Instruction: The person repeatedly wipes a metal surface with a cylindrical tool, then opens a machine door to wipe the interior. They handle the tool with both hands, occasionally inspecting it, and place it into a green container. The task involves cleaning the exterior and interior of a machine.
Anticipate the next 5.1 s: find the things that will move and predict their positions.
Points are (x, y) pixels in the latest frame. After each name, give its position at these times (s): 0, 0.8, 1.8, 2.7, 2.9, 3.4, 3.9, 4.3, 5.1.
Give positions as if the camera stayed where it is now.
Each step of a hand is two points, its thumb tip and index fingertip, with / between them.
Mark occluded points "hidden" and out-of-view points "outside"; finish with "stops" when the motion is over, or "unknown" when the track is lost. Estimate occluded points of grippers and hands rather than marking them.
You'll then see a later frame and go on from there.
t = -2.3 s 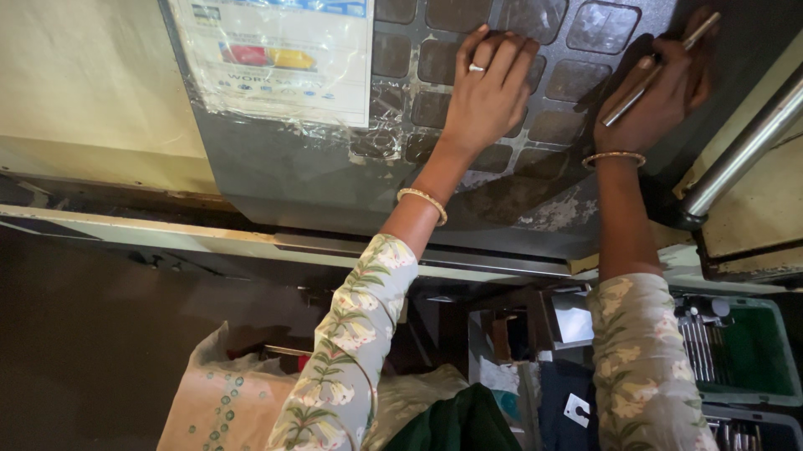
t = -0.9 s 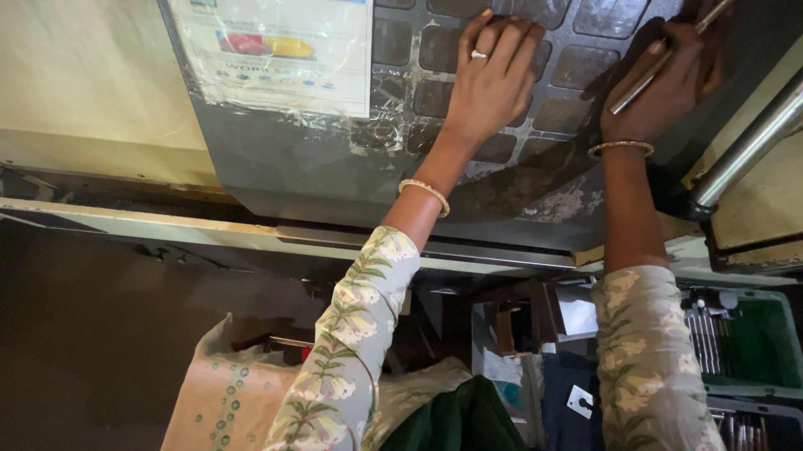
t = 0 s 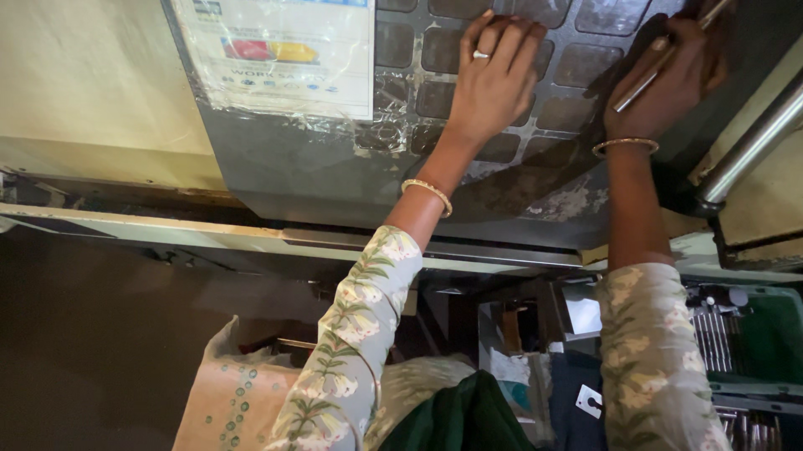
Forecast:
gray sliding machine door: (494, 147) (494, 147) (494, 147) (494, 147) (494, 147) (494, 147) (494, 147) (494, 147) (463, 137)
shiny metal rod: (671, 55) (667, 58) (667, 59) (667, 57) (667, 58) (667, 57) (667, 57) (667, 62) (584, 147)
left hand: (528, 67)/(539, 25) (527, 67)/(537, 27) (525, 67)/(536, 27) (524, 66)/(534, 26) (525, 65)/(535, 25) (525, 65)/(536, 25) (526, 67)/(536, 25) (528, 70)/(537, 27) (796, 88)/(773, 81)
right hand: (666, 39)/(670, 23) (664, 44)/(667, 28) (661, 45)/(666, 29) (659, 44)/(663, 29) (660, 43)/(664, 30) (662, 43)/(663, 30) (660, 43)/(662, 28) (659, 51)/(661, 34) (546, 186)/(549, 170)

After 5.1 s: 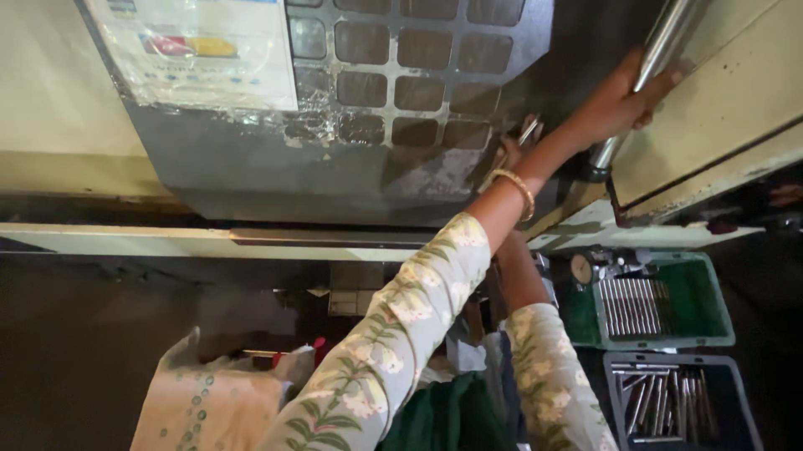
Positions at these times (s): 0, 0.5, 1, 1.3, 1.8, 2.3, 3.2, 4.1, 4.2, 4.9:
gray sliding machine door: (414, 132) (410, 127) (248, 114) (123, 97) (10, 63) (32, 44) (44, 37) (45, 37) (47, 38) (54, 40)
shiny metal rod: (523, 137) (477, 245) (434, 347) (400, 331) (361, 275) (343, 152) (367, 76) (338, 55) (341, 56) (318, 52)
shiny metal rod: hidden hidden hidden hidden (309, 47) (309, 47) (333, 60) (323, 40) (326, 39) (329, 88)
left hand: (681, 76)/(665, 71) (660, 73)/(642, 78) (462, 47)/(457, 44) (333, 33)/(330, 35) (205, 11)/(193, 3) outside/(179, 15) (204, 3)/(180, 14) (206, 1)/(183, 14) (206, 1)/(182, 13) (193, 8)/(170, 27)
right hand: (493, 174)/(495, 160) (441, 324)/(442, 310) (431, 331)/(427, 326) (406, 325)/(401, 319) (380, 282)/(378, 275) (346, 154)/(346, 125) (364, 55)/(356, 61) (324, 37)/(317, 41) (331, 37)/(325, 39) (320, 89)/(336, 60)

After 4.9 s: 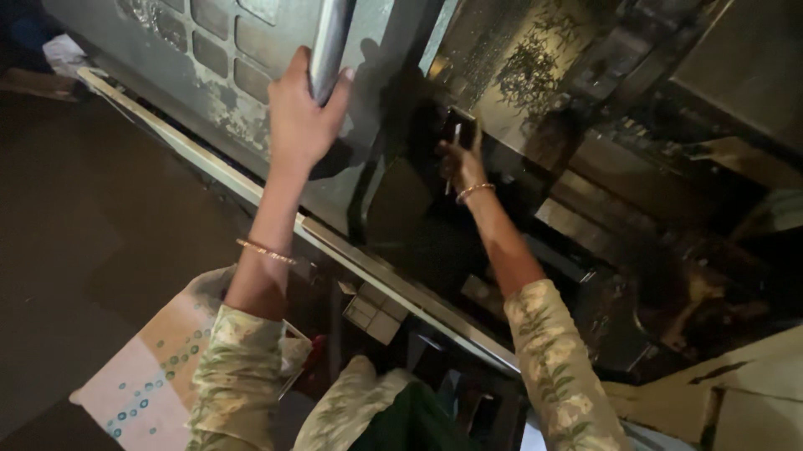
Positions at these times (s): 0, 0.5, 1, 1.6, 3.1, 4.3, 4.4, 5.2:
gray sliding machine door: (211, 54) (207, 55) (200, 58) (204, 61) (211, 31) (438, 188) (453, 203) (479, 206)
shiny metal rod: (453, 157) (447, 163) (445, 159) (451, 161) (445, 328) outside outside outside
left hand: (348, 71)/(319, 78) (347, 78)/(316, 75) (347, 77)/(316, 75) (348, 76)/(323, 74) (342, 90)/(329, 74) (773, 349)/(751, 314) outside/(795, 344) outside
right hand: (445, 147)/(477, 123) (439, 152)/(477, 129) (440, 151)/(471, 129) (441, 145)/(473, 128) (453, 325)/(455, 313) outside outside outside

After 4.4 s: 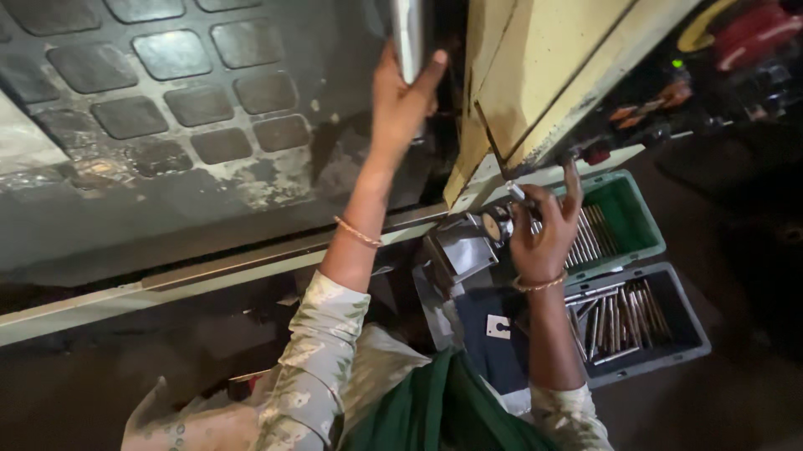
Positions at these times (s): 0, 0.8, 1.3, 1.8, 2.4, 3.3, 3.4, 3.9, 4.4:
gray sliding machine door: (221, 145) (246, 134) (252, 128) stops
shiny metal rod: (524, 204) (523, 284) (479, 246) (464, 238) (458, 235) (461, 232) (462, 233) (465, 228) (467, 228)
left hand: (441, 55)/(426, 43) (471, 50)/(465, 65) (477, 56)/(471, 77) (475, 68)/(473, 85) (474, 72)/(471, 89) (476, 69)/(469, 94) (475, 69)/(469, 94) (472, 71)/(467, 94) (467, 72)/(465, 91)
right hand: (518, 203)/(524, 188) (528, 268)/(522, 262) (472, 250)/(475, 243) (457, 240)/(460, 232) (452, 240)/(452, 235) (448, 241)/(454, 231) (449, 239)/(454, 231) (454, 238)/(457, 228) (456, 236)/(460, 229)

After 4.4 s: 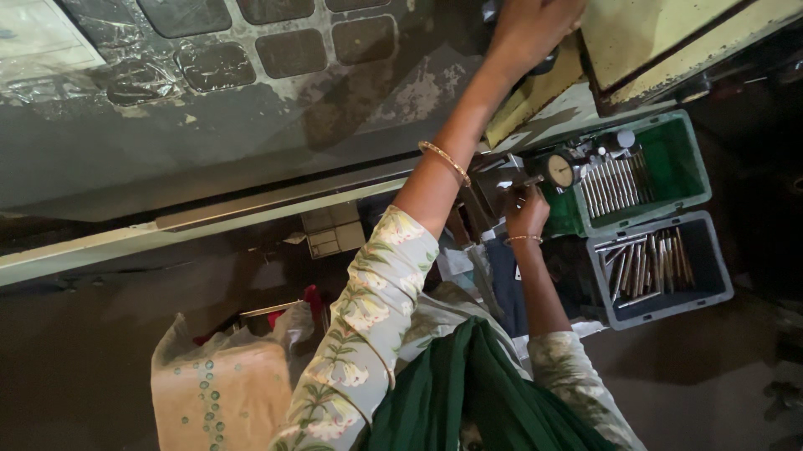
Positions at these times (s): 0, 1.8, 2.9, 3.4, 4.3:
shiny metal rod: (523, 184) (522, 270) (440, 241) (417, 253) (410, 253)
small flat notched metal gauge: hidden (512, 278) (407, 243) stops
left hand: outside/(567, 18) (524, 10)/(518, 9) (383, 221)/(401, 237) stops
right hand: (510, 193)/(515, 185) (510, 285)/(529, 267) (436, 252)/(431, 226) (423, 262)/(426, 249) (415, 260)/(422, 249)

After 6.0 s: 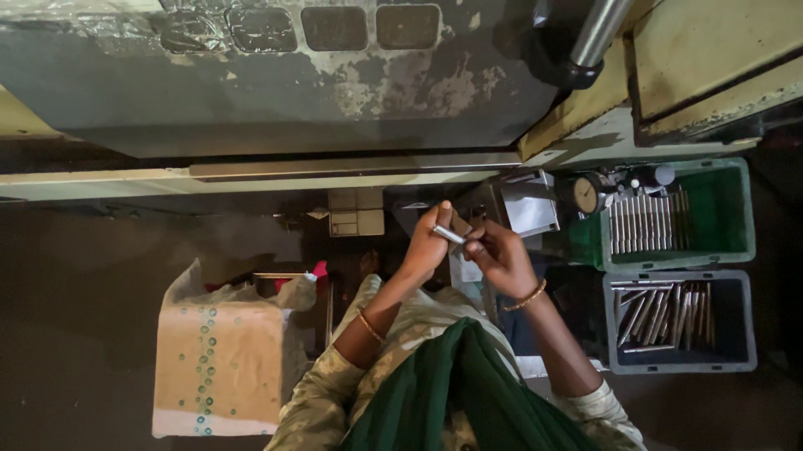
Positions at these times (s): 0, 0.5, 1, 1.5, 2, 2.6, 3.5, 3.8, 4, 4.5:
shiny metal rod: (457, 239) (460, 241) (460, 234) (475, 224) (451, 232) (450, 230) (452, 231) (450, 234) (453, 239) (457, 245)
small flat notched metal gauge: (458, 228) (461, 230) (462, 222) (424, 209) (445, 221) (449, 222) (451, 221) (450, 224) (452, 226) (458, 233)
left hand: (445, 203)/(455, 226) (449, 203)/(455, 229) (451, 196)/(459, 219) (409, 187)/(425, 206) (433, 194)/(441, 220) (438, 195)/(447, 221) (438, 195)/(450, 221) (437, 197)/(446, 224) (442, 200)/(451, 224) (447, 203)/(454, 221)
right hand: (468, 246)/(470, 243) (469, 244)/(460, 245) (462, 243)/(464, 242) (463, 238)/(476, 232) (453, 243)/(460, 229) (456, 242)/(462, 230) (464, 241)/(464, 230) (465, 243)/(462, 235) (465, 246)/(463, 241) (467, 249)/(460, 260)

